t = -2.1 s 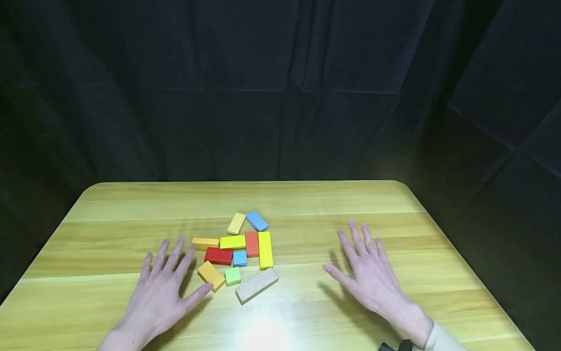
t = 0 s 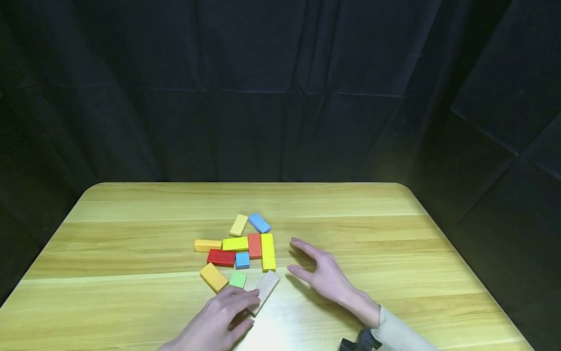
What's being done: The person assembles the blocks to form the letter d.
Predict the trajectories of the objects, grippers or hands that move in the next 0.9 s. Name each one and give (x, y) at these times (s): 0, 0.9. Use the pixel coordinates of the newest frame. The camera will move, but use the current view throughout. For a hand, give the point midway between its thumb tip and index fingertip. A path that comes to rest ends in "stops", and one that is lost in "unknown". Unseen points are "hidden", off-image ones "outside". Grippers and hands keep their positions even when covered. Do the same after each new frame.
left hand: (268, 304) (280, 295)
right hand: (300, 249) (286, 248)

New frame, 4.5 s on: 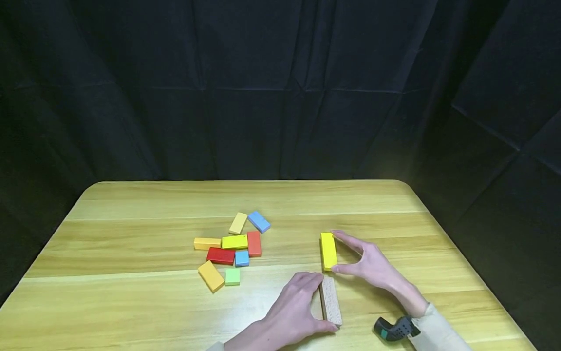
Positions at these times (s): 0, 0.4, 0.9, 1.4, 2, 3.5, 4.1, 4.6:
right hand: (340, 246) (339, 249) (339, 250) (337, 247) (336, 248) (335, 260) (336, 266) (335, 267)

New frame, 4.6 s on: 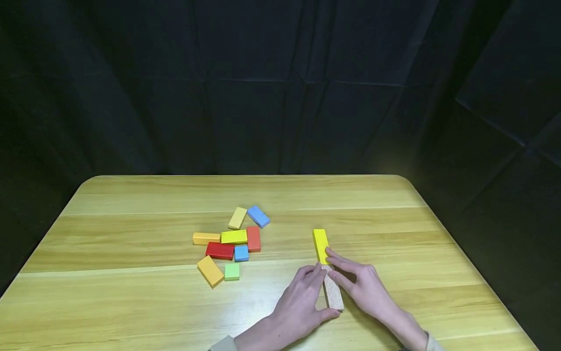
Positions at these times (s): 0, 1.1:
left hand: (340, 284) (319, 278)

